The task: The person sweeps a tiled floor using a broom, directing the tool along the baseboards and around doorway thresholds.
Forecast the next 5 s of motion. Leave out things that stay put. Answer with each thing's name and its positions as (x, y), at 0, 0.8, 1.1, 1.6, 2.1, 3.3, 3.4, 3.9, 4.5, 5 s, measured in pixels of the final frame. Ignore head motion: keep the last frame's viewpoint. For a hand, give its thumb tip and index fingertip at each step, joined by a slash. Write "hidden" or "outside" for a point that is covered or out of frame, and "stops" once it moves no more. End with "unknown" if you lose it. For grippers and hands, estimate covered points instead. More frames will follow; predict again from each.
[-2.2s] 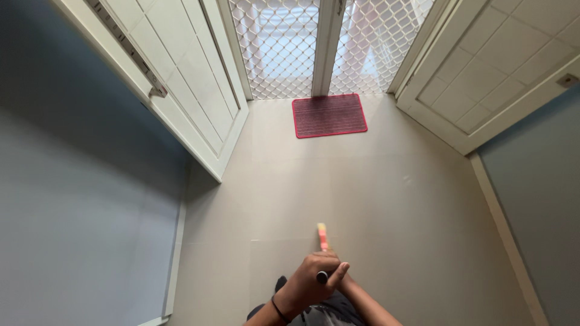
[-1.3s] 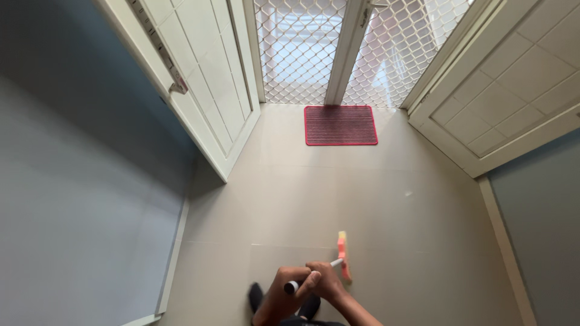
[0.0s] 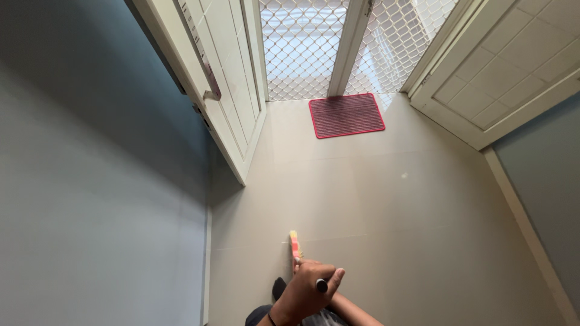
broom with pink head and white handle: (297, 256) (326, 262) (318, 272) (266, 275) (267, 276) outside outside outside outside (236, 313)
left hand: (342, 271)/(324, 288) (300, 273)/(291, 281) (293, 282)/(282, 291) (290, 311)/(274, 324) (266, 311)/(261, 324) outside outside outside outside (278, 301)/(268, 306)
right hand: (301, 274)/(308, 276) (297, 275)/(301, 274) (290, 279)/(293, 278) (266, 290)/(269, 284) (256, 297)/(258, 283) outside outside outside outside outside

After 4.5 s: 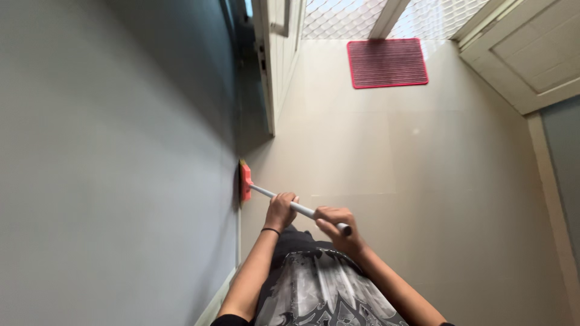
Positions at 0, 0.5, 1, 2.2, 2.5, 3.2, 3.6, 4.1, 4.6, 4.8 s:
broom with pink head and white handle: (266, 192) (290, 142) (300, 97) (338, 48) (333, 45) (345, 61) (372, 48) (387, 40) (387, 49) (394, 58)
left hand: (297, 198)/(294, 202) (315, 160)/(306, 163) (323, 120)/(315, 124) (344, 82)/(341, 84) (354, 67)/(347, 75) (361, 84)/(355, 89) (380, 73)/(379, 81) (391, 69)/(389, 72) (400, 73)/(394, 79) (405, 81)/(400, 86)
right hand: (319, 221)/(327, 229) (317, 151)/(326, 160) (333, 95)/(339, 103) (345, 32)/(356, 39) (374, 27)/(379, 36) (396, 40)/(401, 45) (402, 30)/(411, 32) (402, 31)/(414, 31) (441, 35)/(450, 38) (451, 38)/(461, 42)

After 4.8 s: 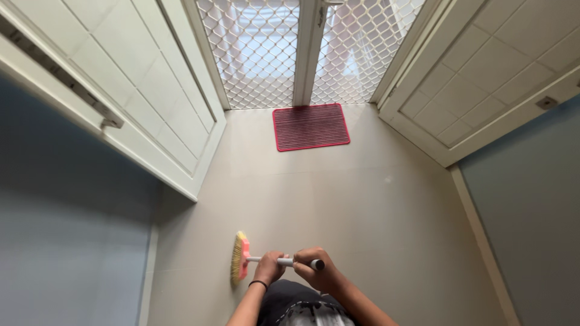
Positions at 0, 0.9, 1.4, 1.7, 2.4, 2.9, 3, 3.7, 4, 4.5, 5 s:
broom with pink head and white handle: (256, 259) (337, 237) (331, 240) (328, 242) (366, 236) (383, 235) (384, 235) (378, 250) (403, 249) (453, 236) (462, 236)
left hand: (287, 257)/(283, 263) (345, 247)/(342, 250) (354, 244)/(348, 251) (352, 242)/(347, 247) (378, 235)/(375, 243) (389, 239)/(390, 237) (394, 242)/(390, 243) (394, 246)/(389, 252) (415, 246)/(410, 253) (453, 244)/(450, 238) (473, 235)/(464, 242)
right hand: (297, 266)/(309, 270) (343, 265)/(355, 264) (378, 259)/(389, 261) (387, 250)/(396, 253) (425, 252)/(440, 249) (427, 255)/(437, 255) (433, 257)/(445, 255) (461, 266)/(472, 268) (489, 265)/(501, 267) (515, 263)/(529, 261) (573, 257)/outside

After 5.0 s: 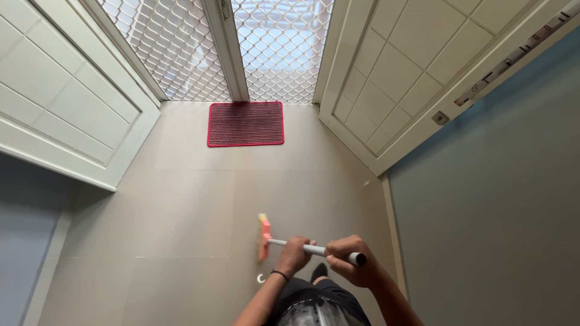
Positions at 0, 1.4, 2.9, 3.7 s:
broom with pink head and white handle: (279, 242) (342, 233) (450, 313) outside
left hand: (314, 242)/(308, 250) (353, 240)/(353, 246) (445, 325)/(444, 319) outside
right hand: (331, 262)/(340, 267) (357, 260)/(369, 254) outside outside

